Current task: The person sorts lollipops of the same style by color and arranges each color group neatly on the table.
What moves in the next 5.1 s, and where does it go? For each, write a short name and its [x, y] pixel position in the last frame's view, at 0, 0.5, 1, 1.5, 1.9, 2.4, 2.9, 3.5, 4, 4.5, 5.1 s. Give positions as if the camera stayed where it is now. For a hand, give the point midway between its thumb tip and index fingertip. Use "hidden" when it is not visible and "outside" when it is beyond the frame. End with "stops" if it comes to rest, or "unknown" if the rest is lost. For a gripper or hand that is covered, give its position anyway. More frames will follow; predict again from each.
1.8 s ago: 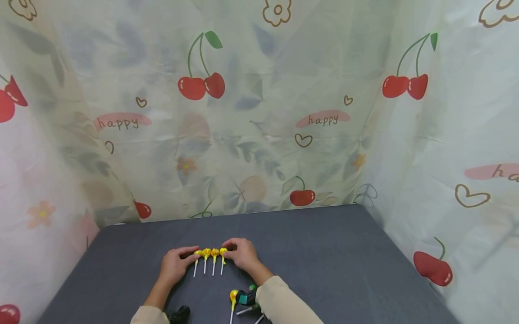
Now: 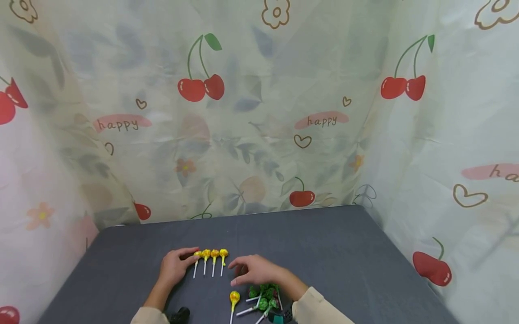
yellow lollipop: [234, 298] [234, 298] [234, 297] [235, 296] [235, 285] [237, 266] [240, 257] [235, 253] stops
right hand: [232, 272] [231, 285] [232, 292] [234, 290] [234, 279] [237, 261] [240, 252] [235, 249] stops

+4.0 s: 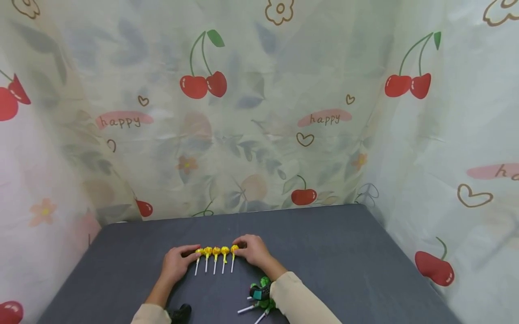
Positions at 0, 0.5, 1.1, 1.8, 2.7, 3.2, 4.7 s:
right hand: [234, 245] [234, 246] [235, 245] [234, 246] [236, 243] [242, 241] [275, 275]

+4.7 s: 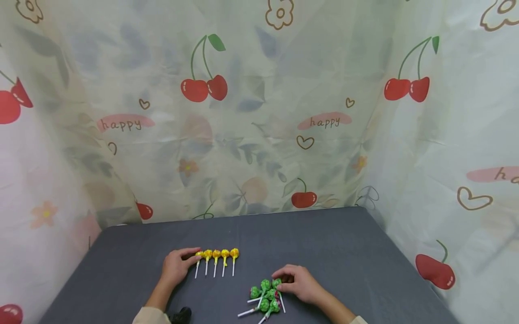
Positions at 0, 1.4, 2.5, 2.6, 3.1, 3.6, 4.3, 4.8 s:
green lollipop: [277, 284] [279, 254] [270, 252] stops
right hand: [275, 278] [276, 248] [268, 246] [268, 246] [268, 246] [271, 240] [265, 266] [262, 277]

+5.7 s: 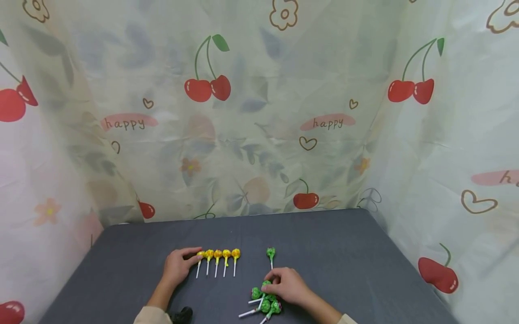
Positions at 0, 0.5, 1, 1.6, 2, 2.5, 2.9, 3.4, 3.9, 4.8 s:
green lollipop: [266, 286] [267, 287] [269, 282] [279, 260] [283, 253] [280, 252] stops
right hand: [263, 281] [264, 282] [267, 277] [275, 254] [279, 249] [277, 248] stops

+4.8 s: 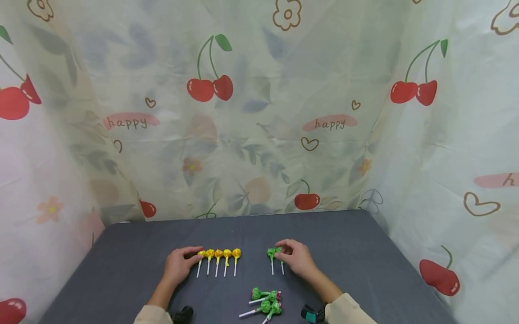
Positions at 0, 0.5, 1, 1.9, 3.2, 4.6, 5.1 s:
green lollipop: [256, 293] [256, 293] [257, 289] [257, 280] [282, 246] [288, 252] [289, 252]
right hand: [275, 247] [258, 265] [250, 282] [252, 277] [280, 242] [285, 247] [285, 246]

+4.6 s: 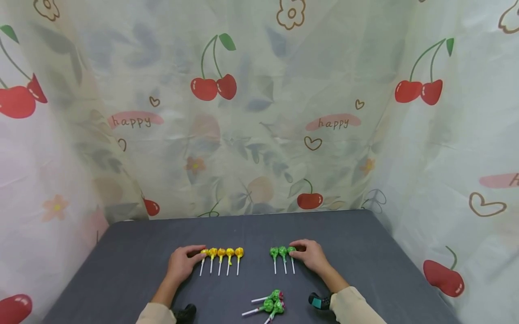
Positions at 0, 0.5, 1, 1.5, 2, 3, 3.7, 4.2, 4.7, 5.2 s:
green lollipop: [277, 295] [277, 295] [277, 295] [277, 295] [277, 295] [276, 294] [285, 274] [301, 259] [306, 255] [301, 252]
right hand: [288, 246] [288, 246] [289, 241] [275, 258] [270, 280] [272, 290] [280, 270] [297, 254] [302, 251] [298, 247]

